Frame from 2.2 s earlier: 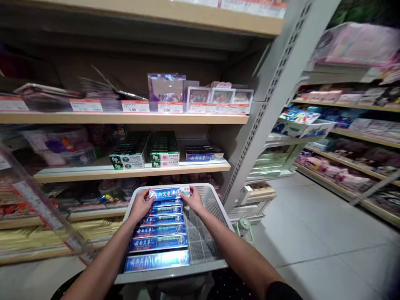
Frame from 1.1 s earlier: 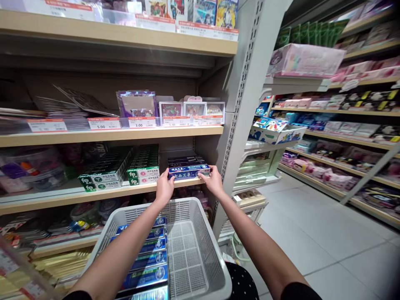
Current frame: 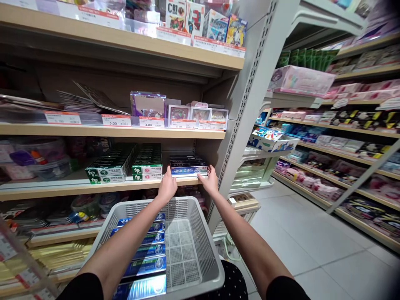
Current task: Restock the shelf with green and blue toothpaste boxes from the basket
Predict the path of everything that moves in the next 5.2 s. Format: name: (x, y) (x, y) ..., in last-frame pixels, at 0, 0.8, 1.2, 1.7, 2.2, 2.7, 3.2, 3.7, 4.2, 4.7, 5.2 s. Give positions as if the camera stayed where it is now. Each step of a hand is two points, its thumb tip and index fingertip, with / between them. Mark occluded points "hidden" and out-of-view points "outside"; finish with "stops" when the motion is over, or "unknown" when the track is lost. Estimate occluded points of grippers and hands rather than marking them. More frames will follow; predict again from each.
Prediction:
blue toothpaste box: (156, 217) (149, 218) (148, 216) (149, 218) (149, 217) (151, 214) (153, 208) (188, 175) (190, 174) (187, 171) (188, 169)
left hand: (176, 176)/(169, 165) (131, 217)/(128, 215) (133, 220)/(129, 211) (130, 218)/(127, 212) (129, 218)/(129, 215) (130, 213)/(128, 211) (136, 210)/(132, 204) (172, 177)/(168, 171) (175, 174)/(173, 169) (173, 171)/(171, 166) (176, 172)/(172, 165)
right hand: (199, 174)/(209, 164) (161, 218)/(162, 211) (162, 214)/(162, 211) (164, 215)/(163, 214) (165, 216)/(165, 210) (164, 213)/(164, 212) (166, 208)/(174, 201) (201, 175)/(206, 167) (203, 174)/(208, 165) (200, 170)/(203, 163) (199, 169)/(207, 160)

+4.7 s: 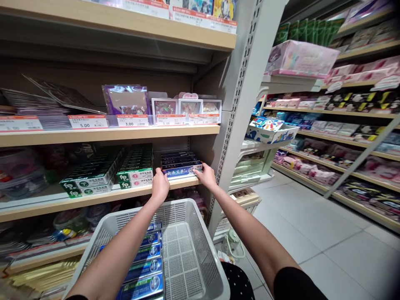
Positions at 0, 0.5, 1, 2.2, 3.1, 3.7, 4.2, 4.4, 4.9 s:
blue toothpaste box: (149, 238) (149, 238) (149, 238) (149, 226) (150, 221) (177, 181) (184, 174) (183, 173) (182, 170)
left hand: (165, 174)/(163, 169) (168, 174)/(163, 167) (140, 220)/(147, 207) (128, 237)/(126, 232) (128, 231)/(126, 227) (155, 187)/(150, 181) (166, 179)/(164, 172) (166, 177)/(164, 171) (165, 173)/(164, 172)
right hand: (195, 170)/(198, 161) (194, 169)/(202, 158) (183, 200)/(184, 187) (164, 219)/(165, 213) (161, 221)/(167, 216) (191, 182)/(197, 172) (197, 174)/(202, 166) (196, 173)/(202, 165) (194, 169)/(200, 162)

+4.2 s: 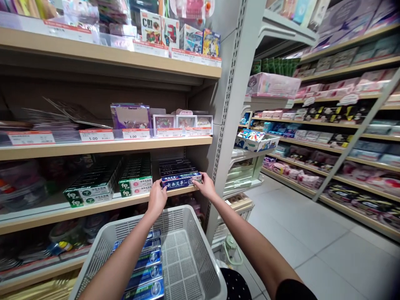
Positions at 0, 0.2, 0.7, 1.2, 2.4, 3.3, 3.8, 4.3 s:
blue toothpaste box: (146, 258) (146, 258) (146, 258) (146, 258) (135, 263) (145, 243) (144, 243) (148, 232)
left hand: (165, 186)/(163, 180) (165, 185)/(163, 178) (163, 180)/(162, 179) (166, 190)/(162, 178) (126, 252)/(121, 255) (126, 253)/(125, 245) (127, 252)/(125, 245) (133, 241)/(130, 232)
right hand: (193, 181)/(197, 173) (193, 180)/(198, 172) (190, 176)/(195, 169) (190, 179)/(200, 167) (144, 259)/(143, 243) (160, 236)/(165, 233) unknown

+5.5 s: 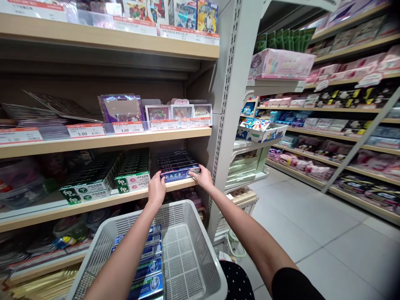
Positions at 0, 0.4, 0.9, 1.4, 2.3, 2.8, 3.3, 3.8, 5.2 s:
blue toothpaste box: (145, 268) (145, 268) (145, 268) (145, 268) (145, 268) (143, 252) (146, 227) (146, 230) (146, 230)
blue toothpaste box: (143, 288) (143, 288) (143, 288) (143, 288) (143, 288) (142, 263) (147, 237) hidden (147, 243)
blue toothpaste box: outside outside outside outside outside (137, 279) (144, 249) (143, 239) (147, 219)
left hand: (163, 177)/(161, 171) (163, 175)/(162, 170) (166, 177)/(160, 168) (143, 223)/(148, 207) outside/(126, 272) outside/(127, 251) (126, 251)/(120, 227) (120, 241)/(114, 245) (122, 225)/(119, 221)
right hand: (190, 172)/(196, 164) (189, 170)/(194, 163) (188, 172)/(201, 159) (179, 201)/(188, 180) outside/(137, 272) (156, 297)/(138, 248) (157, 242)/(161, 214) (159, 223)/(166, 227) (166, 210)/(167, 212)

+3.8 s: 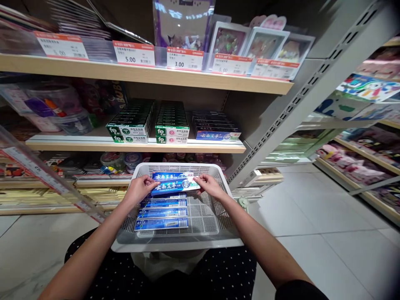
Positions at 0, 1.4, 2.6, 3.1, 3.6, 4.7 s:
blue toothpaste box: (175, 186) (184, 171) (221, 137) stops
left hand: (160, 182)/(153, 184) (165, 171)/(160, 167) (206, 136)/(202, 130) (206, 136)/(201, 130) (196, 160)/(198, 147) (158, 193)/(159, 182)
right hand: (194, 178)/(198, 182) (206, 169)/(203, 170) (234, 137)/(239, 132) (234, 136)/(239, 129) (229, 157)/(237, 144) (193, 193)/(193, 184)

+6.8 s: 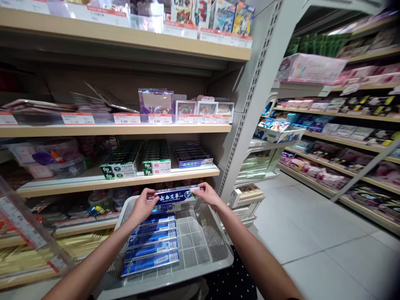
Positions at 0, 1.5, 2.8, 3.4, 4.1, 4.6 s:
blue toothpaste box: (156, 210) (156, 210) (161, 208) (163, 207) (165, 208) (166, 204)
blue toothpaste box: (175, 196) (197, 164) stops
left hand: (159, 196)/(155, 194) (185, 166)/(180, 159) (145, 211)/(143, 206) (146, 211)/(144, 207) (146, 206)/(145, 208) (153, 202)/(148, 204)
right hand: (193, 191)/(198, 188) (209, 164)/(213, 157) (177, 208)/(177, 201) (176, 209)/(175, 203) (181, 200)/(182, 202) (182, 198)/(186, 195)

